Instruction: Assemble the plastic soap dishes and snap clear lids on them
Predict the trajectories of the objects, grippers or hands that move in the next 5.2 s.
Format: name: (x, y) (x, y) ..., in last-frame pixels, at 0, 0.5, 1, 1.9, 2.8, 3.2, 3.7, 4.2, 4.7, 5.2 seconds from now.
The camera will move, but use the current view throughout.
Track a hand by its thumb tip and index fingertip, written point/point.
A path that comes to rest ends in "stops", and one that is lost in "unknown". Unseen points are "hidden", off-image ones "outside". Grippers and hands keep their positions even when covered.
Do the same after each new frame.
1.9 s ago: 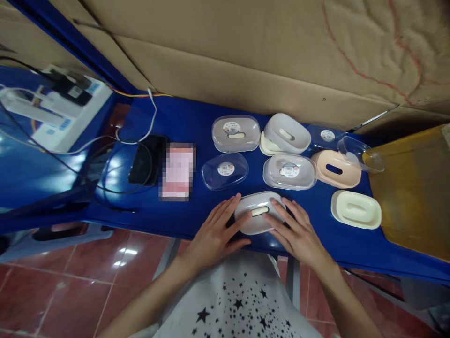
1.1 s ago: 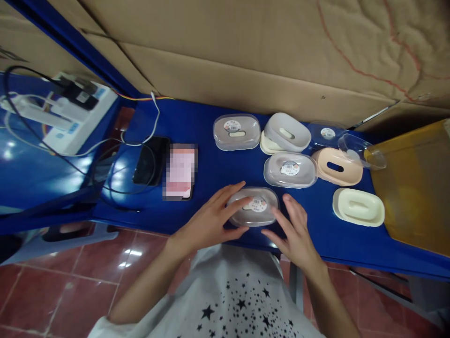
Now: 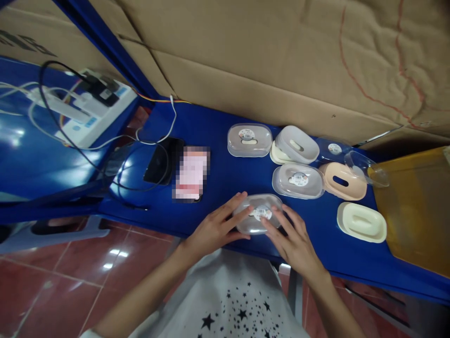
gray slotted soap tray: (259, 215) (258, 214) (241, 178) (241, 167) stops
clear lid with sticker: (259, 213) (258, 212) (242, 176) (241, 165) stops
gray slotted soap tray: (297, 145) (297, 145) (297, 145) (283, 230) (311, 224) (274, 213) (256, 214) (262, 218) (266, 223) (267, 226)
cream soap dish base: (281, 154) (281, 154) (281, 154) (281, 154) (265, 219) (248, 218) hidden hidden hidden hidden
clear lid with sticker: (366, 168) (366, 168) (366, 168) (366, 168) (366, 168) (366, 168) (366, 168) (363, 166) (284, 232) (267, 224)
left hand: (246, 234)/(254, 208) (248, 234)/(254, 204) (233, 191)/(237, 170) (261, 187)/(276, 178) (244, 236)/(267, 217) (242, 231)/(252, 198) (242, 230)/(253, 209) (247, 228)/(259, 208) (249, 235)/(265, 203) (253, 245)/(262, 204)
right hand: (274, 231)/(261, 221) (270, 232)/(260, 220) (312, 196)/(308, 174) (296, 252)/(282, 238) (316, 248)/(319, 241) (281, 239)/(276, 234) (262, 239)/(250, 233) (358, 180)/(363, 168) (302, 240)/(290, 216) (267, 216)/(259, 203)

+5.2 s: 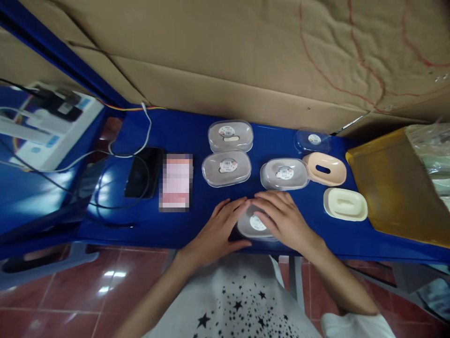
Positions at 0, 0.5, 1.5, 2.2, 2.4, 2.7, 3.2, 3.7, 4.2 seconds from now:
gray slotted soap tray: (259, 223) (262, 221) (263, 223) (260, 223) (258, 222) (256, 222) (252, 217) (246, 208) (245, 202)
clear lid with sticker: (259, 221) (262, 219) (262, 221) (260, 221) (258, 220) (257, 220) (252, 215) (246, 206) (244, 200)
left hand: (248, 243)/(251, 202) (251, 239)/(257, 203) (253, 238)/(261, 208) (252, 239)/(260, 208) (251, 240)/(258, 207) (249, 239)/(255, 206) (239, 230)/(249, 205) (235, 221)/(244, 201) (260, 215)/(270, 197)
right hand: (257, 213)/(248, 201) (261, 206)/(254, 199) (268, 237)/(266, 215) (264, 237)/(258, 224) (264, 236)/(257, 226) (264, 235)/(255, 226) (324, 176)/(324, 153) (314, 146)/(310, 135) (311, 154)/(309, 133)

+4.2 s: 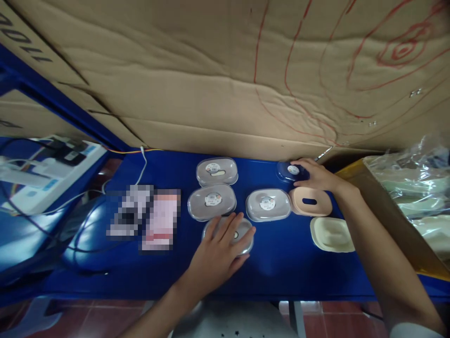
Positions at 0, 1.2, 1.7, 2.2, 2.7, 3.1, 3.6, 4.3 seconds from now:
clear lid with sticker: (229, 235) (225, 224) stops
peach slotted soap tray: (311, 201) (311, 201) (315, 204) (310, 237) (290, 241) (287, 252) (277, 262) (270, 267)
cream soap dish base: (333, 235) (333, 235) (333, 235) (286, 245) hidden hidden hidden hidden
clear lid with sticker: (292, 172) (306, 189) (309, 175) (309, 175) (309, 175) (306, 186) (302, 256) (272, 264)
left hand: (246, 251)/(255, 230) (265, 271)/(274, 264) (313, 283)/(323, 265) (272, 260)/(282, 249) (272, 258)/(280, 237) (270, 274)/(278, 250) (261, 286)/(264, 250) (256, 287)/(265, 254)
right hand: (294, 182)/(289, 164) (309, 206)/(310, 184) (313, 217)/(320, 186) (312, 253)/(314, 223) (292, 266)/(287, 238) (304, 201)/(309, 185) (310, 281)/(305, 249) (282, 290)/(275, 268)

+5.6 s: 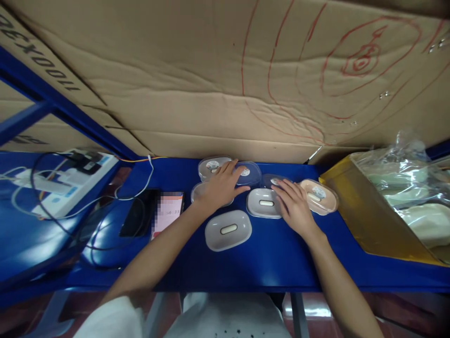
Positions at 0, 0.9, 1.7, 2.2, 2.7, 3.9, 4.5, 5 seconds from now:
gray slotted soap tray: (207, 193) (207, 193) (207, 193) (207, 193) (207, 193) (225, 190) (243, 175) (217, 174)
clear lid with sticker: (207, 192) (235, 186) (255, 173) stops
gray slotted soap tray: (228, 230) (228, 230) (228, 230) (228, 230) (228, 230) (226, 230) (242, 227) (274, 181)
clear lid with sticker: (318, 194) (311, 191) (305, 176) (310, 171) stops
clear lid with sticker: (278, 184) (280, 174) (280, 174) (280, 174) hidden hidden hidden hidden
gray slotted soap tray: (265, 203) (265, 203) (265, 203) (267, 202) (284, 181) stops
clear lid with sticker: (214, 168) (214, 168) (217, 168) (186, 169) (186, 171) (181, 172) stops
left hand: (247, 187)/(245, 168) (232, 200)/(234, 180) (219, 181)/(216, 160) (194, 171)/(188, 162) (200, 181)/(198, 174) (234, 196)/(233, 195) (238, 177)/(243, 173) (207, 175)/(219, 158)
right hand: (277, 198)/(270, 188) (302, 190)/(301, 180) (297, 185)/(299, 172) (260, 216)/(254, 206) (294, 200)/(292, 190) (228, 251)/(221, 235) (246, 241)/(244, 234) (278, 200)/(273, 190)

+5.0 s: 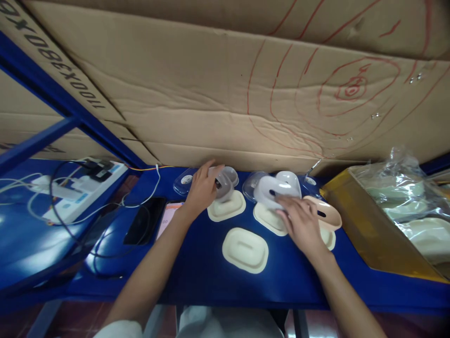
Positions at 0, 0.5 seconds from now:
gray slotted soap tray: (276, 192) (288, 179)
left hand: (212, 185)/(224, 169) (222, 180)/(223, 170)
right hand: (280, 211)/(275, 201) (268, 222)/(256, 214)

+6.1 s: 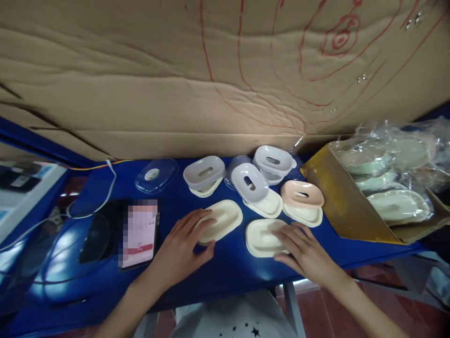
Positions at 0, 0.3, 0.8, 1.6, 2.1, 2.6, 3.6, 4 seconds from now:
gray slotted soap tray: (250, 182) (250, 182) (248, 180) (228, 246) (227, 249) (227, 249) (228, 248) (224, 255)
gray slotted soap tray: (274, 160) (274, 160) (274, 160) (273, 159) (292, 164) (298, 162) (286, 161) (286, 161)
cream soap dish base: (269, 238) (283, 232) stops
gray slotted soap tray: (271, 175) (271, 175) (271, 175) (271, 175) (271, 175) (272, 167) (233, 184) (233, 184)
left hand: (209, 237)/(216, 223) (208, 232)/(216, 229) (239, 191)/(245, 189) (231, 249)/(235, 234) (247, 184)/(248, 169) (264, 177)/(267, 177) (218, 261)/(224, 238) (213, 274)/(218, 259)
right hand: (277, 254)/(272, 234) (289, 248)/(285, 230) (287, 251)/(279, 233) (280, 181)/(278, 167) (285, 174)/(287, 170) (299, 168)/(298, 166) (278, 199)/(262, 193) (250, 233)/(233, 226)

